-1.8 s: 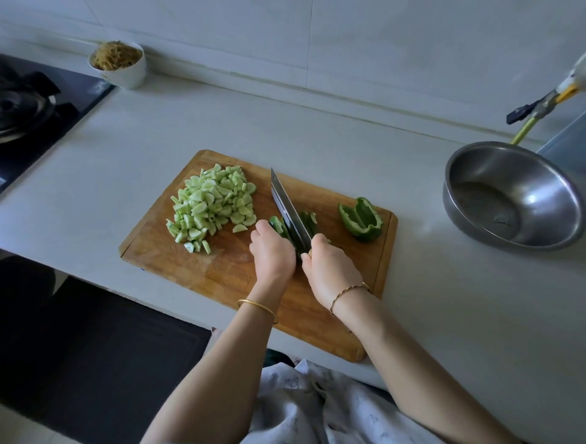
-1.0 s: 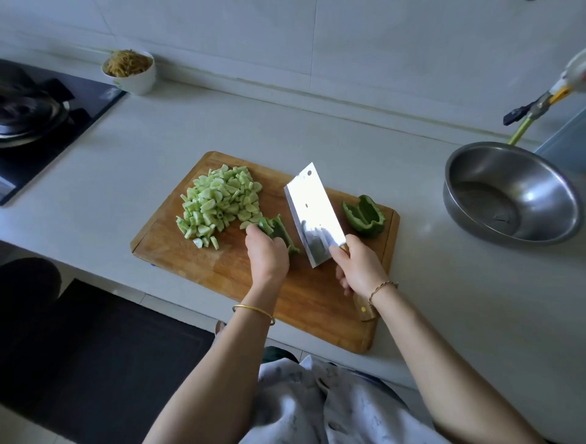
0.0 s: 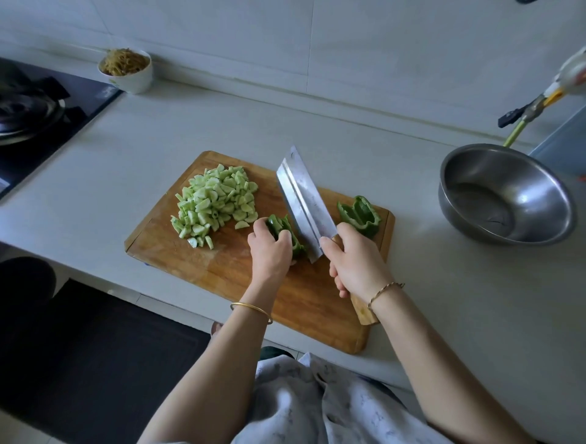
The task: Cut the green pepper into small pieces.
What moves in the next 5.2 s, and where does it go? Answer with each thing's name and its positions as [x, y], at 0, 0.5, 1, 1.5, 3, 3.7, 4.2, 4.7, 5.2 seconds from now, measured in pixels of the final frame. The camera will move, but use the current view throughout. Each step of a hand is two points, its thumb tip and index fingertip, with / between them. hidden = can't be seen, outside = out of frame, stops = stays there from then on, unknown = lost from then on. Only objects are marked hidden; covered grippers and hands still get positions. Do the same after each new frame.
steel cleaver with wooden handle: [307, 203] [299, 202] [294, 205] [295, 203] [293, 209] [310, 207] [308, 209] [306, 214] [298, 203]
left hand: [281, 232]/[270, 218] [279, 232]/[262, 220] [276, 233]/[266, 222] [276, 240]/[266, 225] [273, 240]/[273, 232] [286, 231]/[271, 226] [301, 247]/[274, 217] [297, 243]/[275, 222] [295, 242]/[275, 223]
right hand: [320, 233]/[329, 248] [315, 238]/[321, 246] [308, 243]/[315, 250] [307, 239]/[313, 246] [305, 246]/[312, 254] [322, 241]/[325, 248] [323, 240]/[330, 252] [319, 246]/[326, 255] [310, 235]/[316, 243]

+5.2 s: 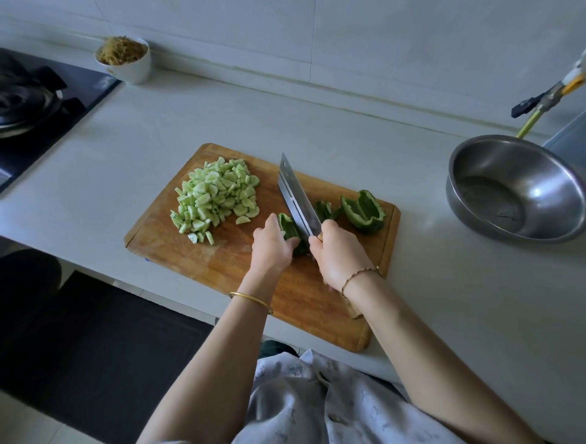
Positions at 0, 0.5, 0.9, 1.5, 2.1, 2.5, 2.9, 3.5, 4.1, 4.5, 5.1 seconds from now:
steel cleaver with wooden handle: [299, 199] [297, 201] [309, 204] [300, 210] [290, 203] [288, 202] [290, 207] [298, 208] [319, 187] [302, 202] [297, 208]
left hand: [297, 238]/[276, 218] [297, 239]/[274, 211] [292, 239]/[264, 217] [290, 236]/[270, 212] [288, 233]/[267, 212] [290, 235]/[268, 211] [278, 241]/[271, 215] [272, 234]/[267, 219] [282, 229]/[277, 228] [280, 229]/[275, 230] [274, 232]/[276, 234]
right hand: [312, 232]/[318, 240] [308, 239]/[314, 246] [321, 234]/[326, 247] [313, 243]/[320, 253] [305, 236]/[312, 244] [301, 240]/[307, 246] [301, 243]/[308, 250] [312, 236]/[317, 245] [330, 219]/[337, 235] [316, 236]/[327, 252] [307, 240]/[314, 252]

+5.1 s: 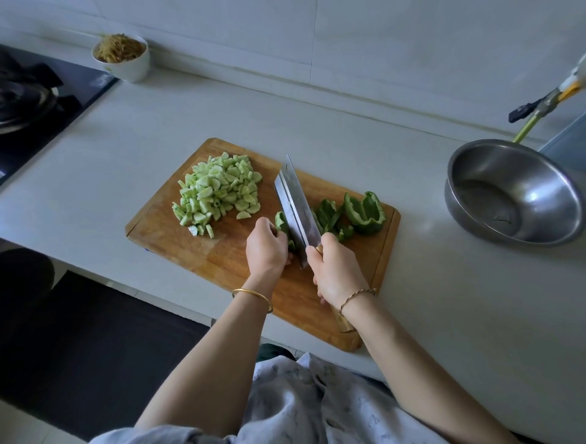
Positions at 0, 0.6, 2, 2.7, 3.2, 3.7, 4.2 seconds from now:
steel cleaver with wooden handle: [299, 210] [289, 205] [358, 187] [364, 185] [345, 187] [346, 194] [318, 214]
green pepper half: [284, 230] [282, 229] [317, 224] [311, 223] [298, 226] [301, 226] [282, 225]
left hand: [274, 234]/[276, 235] [274, 231]/[274, 233] [316, 219]/[279, 203] [337, 218]/[318, 218] [293, 224]/[273, 231] [307, 236]/[282, 207] [283, 245]/[267, 213]
right hand: [308, 242]/[315, 254] [299, 244]/[304, 250] [372, 218]/[382, 233] [379, 218]/[389, 230] [361, 220]/[371, 234] [359, 227]/[369, 243] [327, 244]/[333, 257]

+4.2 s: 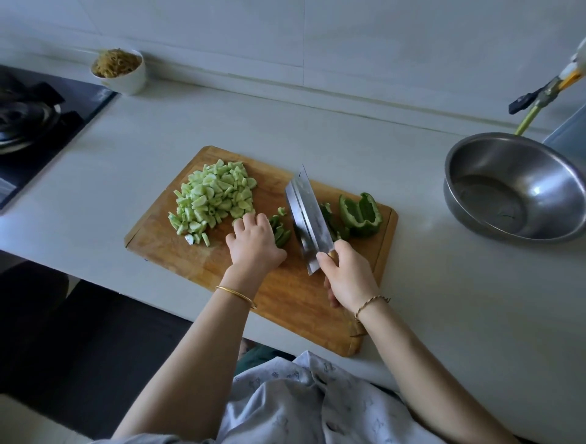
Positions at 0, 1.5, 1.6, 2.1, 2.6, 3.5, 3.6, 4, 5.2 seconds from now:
steel cleaver with wooden handle: [309, 219] [306, 198] [305, 195] [293, 197] [285, 193] [293, 194] [293, 197] [287, 196] [299, 198]
green pepper half: [277, 231] [284, 223] [284, 223] [286, 225] [287, 227] [288, 231] stops
left hand: [278, 250]/[261, 219] [279, 228]/[278, 221] [278, 227]/[280, 216] [281, 226]/[282, 225] [279, 228]/[280, 227] [284, 231]/[282, 228] stops
right hand: [320, 249]/[326, 262] [323, 227]/[332, 239] [322, 225]/[332, 237] [312, 227]/[323, 237] [305, 220]/[311, 224] [310, 226]/[321, 239] [310, 229]/[320, 241] [304, 227]/[313, 237] [311, 229]/[316, 237]

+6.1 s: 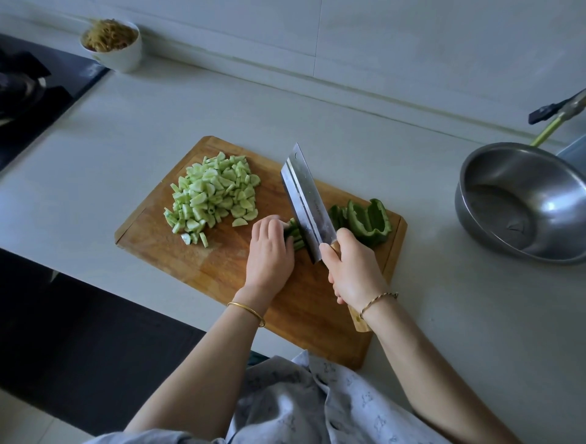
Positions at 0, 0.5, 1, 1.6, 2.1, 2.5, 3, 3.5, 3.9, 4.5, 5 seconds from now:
steel cleaver with wooden handle: [308, 202] [303, 205] [293, 196] [300, 196] [285, 199] [308, 204] [307, 201] [295, 204] [292, 204] [296, 201] [315, 191]
right hand: [322, 238]/[331, 253] [318, 240]/[326, 252] [306, 233]/[312, 238] [311, 233]/[317, 239] [301, 238]/[307, 240] [321, 236]/[325, 245] [322, 239]/[331, 253] [312, 239]/[318, 247] [305, 244]/[310, 250] [307, 236]/[311, 241] [329, 226]/[334, 240]

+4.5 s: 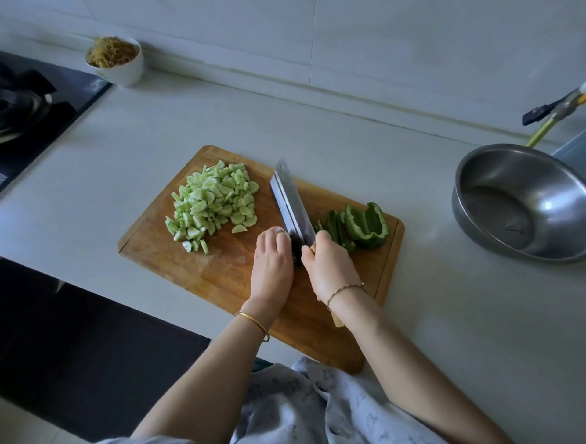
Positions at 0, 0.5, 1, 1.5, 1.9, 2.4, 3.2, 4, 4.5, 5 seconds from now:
steel cleaver with wooden handle: [293, 207] [311, 196] [302, 208] [297, 215] [293, 205] [292, 209] [288, 205] [302, 209] [293, 206] [288, 200]
right hand: [305, 241]/[309, 246] [326, 231]/[331, 244] [318, 243]/[328, 257] [313, 245]/[318, 253] [305, 239]/[311, 245] [304, 251]/[309, 256] [302, 245]/[308, 251] [319, 249]/[330, 260] [312, 248]/[320, 259] [305, 238]/[310, 248]

